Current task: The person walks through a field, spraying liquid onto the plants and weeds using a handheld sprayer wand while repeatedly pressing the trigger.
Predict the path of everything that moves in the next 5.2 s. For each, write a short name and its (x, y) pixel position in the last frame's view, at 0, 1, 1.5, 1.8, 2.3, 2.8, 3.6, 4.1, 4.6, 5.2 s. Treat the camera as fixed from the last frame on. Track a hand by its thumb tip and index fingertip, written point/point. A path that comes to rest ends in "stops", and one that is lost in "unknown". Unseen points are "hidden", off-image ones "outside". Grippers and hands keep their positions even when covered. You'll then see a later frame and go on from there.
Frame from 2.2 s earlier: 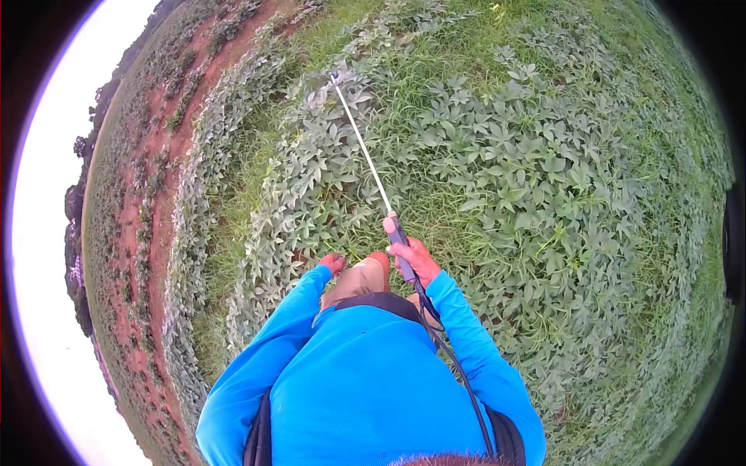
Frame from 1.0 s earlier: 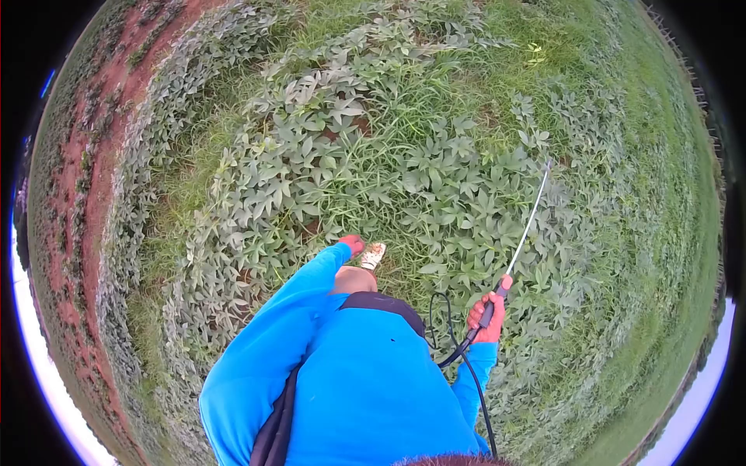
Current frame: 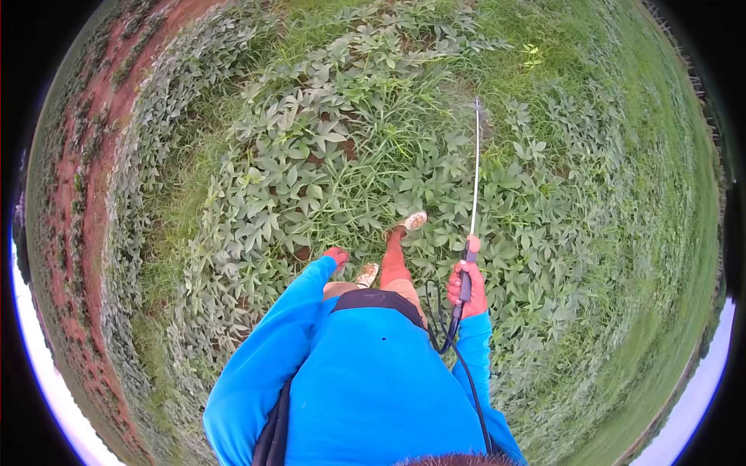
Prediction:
sprayer wand with grey and orange handle: (473, 240) (454, 208) (454, 144) (506, 151) (560, 169) (534, 125) (537, 59) (567, 121) (596, 102) (572, 48)
left hand: (348, 254)/(347, 258) (602, 346)/(597, 335) (446, 158)/(451, 147) (397, 174)/(395, 174) (393, 140)/(393, 143) (406, 128)/(402, 133) (432, 93)/(428, 98) (413, 140)/(410, 145) (443, 101)/(442, 106) (459, 58)/(458, 62)
right hand: (464, 262)/(460, 271) (463, 236)/(455, 244) (459, 172)/(455, 179) (501, 167)/(497, 177) (547, 171)/(542, 178) (537, 140)/(531, 148) (536, 68)/(533, 74) (562, 130)/(559, 138) (591, 107)/(587, 112) (581, 58)/(577, 58)

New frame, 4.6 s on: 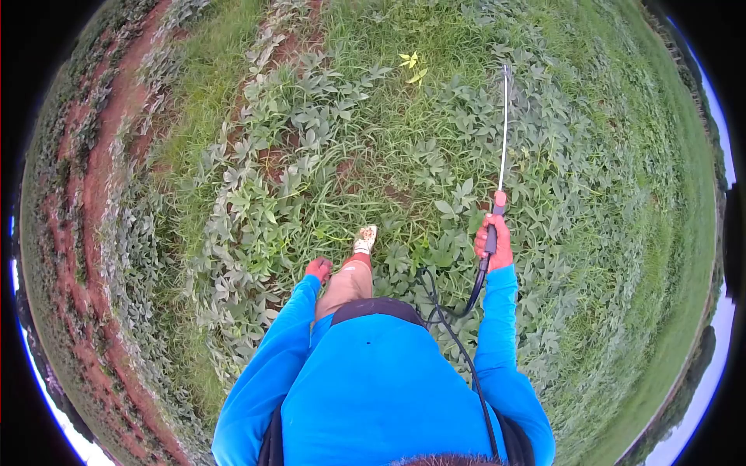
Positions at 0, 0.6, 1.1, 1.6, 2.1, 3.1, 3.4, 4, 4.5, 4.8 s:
sprayer wand with grey and orange handle: (500, 197) (434, 129) (367, 81) (424, 39) (455, 9) outside outside outside outside outside
left hand: (329, 262)/(331, 265) (317, 197)/(320, 199) (318, 198)/(320, 203) (316, 119)/(319, 124) (325, 86)/(328, 91) (318, 68)/(319, 74) (329, 46)/(330, 52) (334, 63)/(333, 69) (348, 28)/(348, 32) (337, 22)/(339, 26)
right hand: (492, 216)/(488, 225) (453, 147)/(445, 159) (396, 93)/(389, 105) (420, 48)/(421, 58) (446, 15)/(447, 23) outside outside outside outside outside

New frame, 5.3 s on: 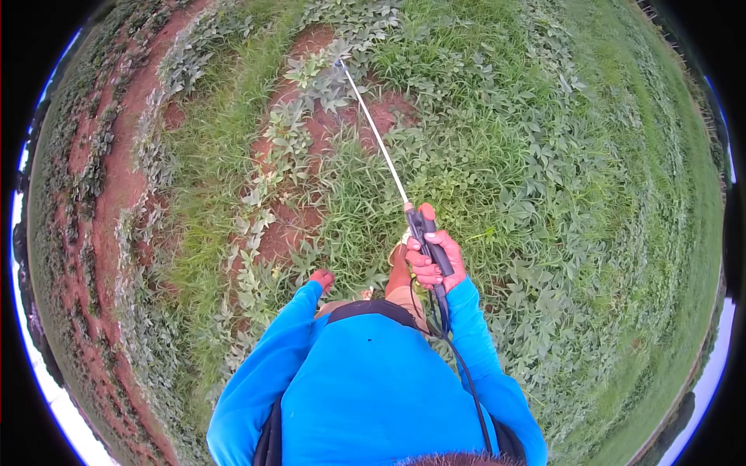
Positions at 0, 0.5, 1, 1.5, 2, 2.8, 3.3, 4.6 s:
sprayer wand with grey and orange handle: (409, 209) (508, 168) (574, 171) (563, 111) (521, 74) (499, 26) (507, 27) (518, 1)
left hand: (332, 276)/(334, 277) (378, 186)/(378, 191) (366, 188)/(365, 190) (398, 140)/(401, 143) (400, 135)/(398, 139) (386, 112)/(386, 117) (381, 103)/(382, 107) (401, 46)/(402, 50)
right hand: (431, 236)/(423, 250) (503, 192)/(500, 200) (566, 186)/(560, 192) (567, 127)/(561, 131) (536, 90)/(531, 95) (505, 37)/(503, 43) (508, 35)/(505, 41) (519, 4)/(517, 6)

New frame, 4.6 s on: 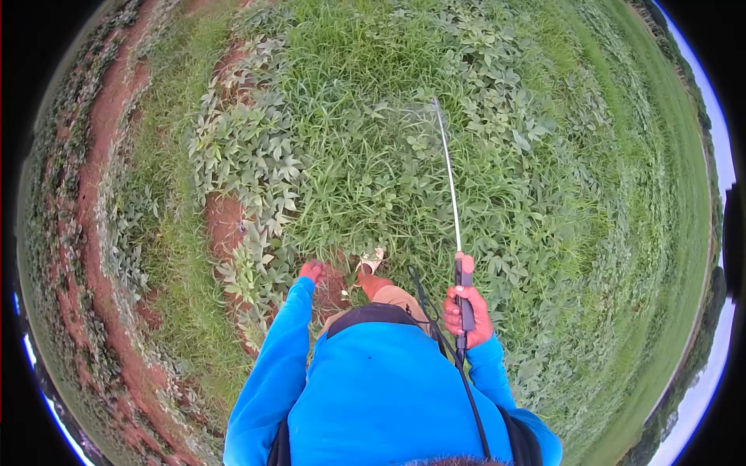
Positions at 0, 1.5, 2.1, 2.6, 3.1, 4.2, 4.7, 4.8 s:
sprayer wand with grey and orange handle: (460, 257) (434, 161) (369, 79) (443, 59) (420, 30) outside outside outside
left hand: (320, 265)/(323, 266) (322, 201)/(325, 204) (311, 180)/(314, 181) (326, 156)/(330, 159) (317, 146)/(320, 149) (334, 58)/(335, 63) (345, 37)/(344, 42) (343, 36)/(342, 42)
right hand: (460, 288)/(458, 297) (449, 191)/(444, 204) (396, 99)/(394, 109) (449, 78)/(447, 87) (432, 43)/(428, 52) outside/(430, 2) outside outside

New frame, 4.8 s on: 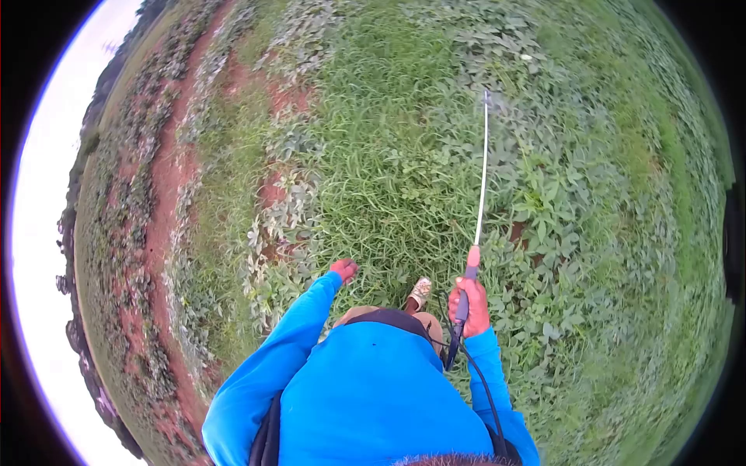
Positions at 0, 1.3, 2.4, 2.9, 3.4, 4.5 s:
sprayer wand with grey and orange handle: (474, 253) hidden (344, 151) (321, 100) (384, 61) (328, 30)
left hand: (356, 266)/(356, 270) (141, 329)/(155, 306) (280, 196)/(293, 202) (330, 254)/(334, 260) (324, 186)/(329, 190) (323, 107)/(325, 112)

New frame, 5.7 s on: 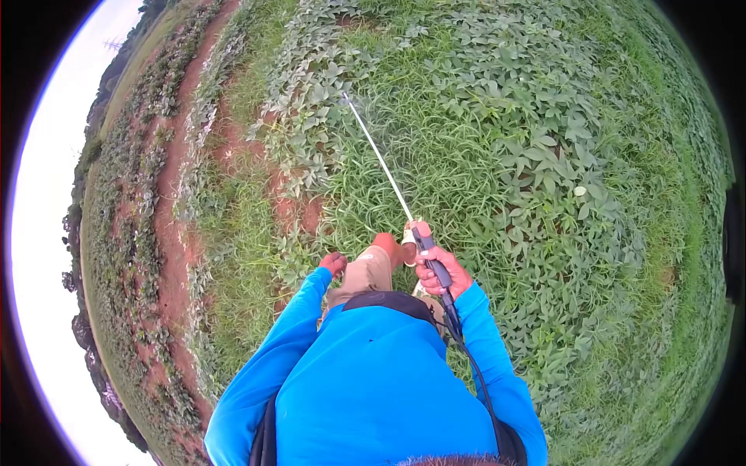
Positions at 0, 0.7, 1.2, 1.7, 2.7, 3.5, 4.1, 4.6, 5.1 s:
sprayer wand with grey and orange handle: (414, 226) (441, 146) (396, 80) (376, 51) (350, 28) (398, 7) outside outside outside
left hand: (345, 259)/(346, 262) (369, 208)/(370, 212) (368, 170)/(371, 174) (367, 164)/(371, 168) (362, 108)/(364, 116) (353, 81)/(353, 89) (368, 56)/(367, 63) (372, 43)/(372, 48) (373, 35)/(374, 40)
right hand: (426, 254)/(428, 263) (434, 174)/(439, 180) (404, 92)/(407, 99) (384, 63)/(387, 71) (361, 29)/(366, 33) (398, 11)/(401, 18) (418, 1)/(420, 8) outside outside

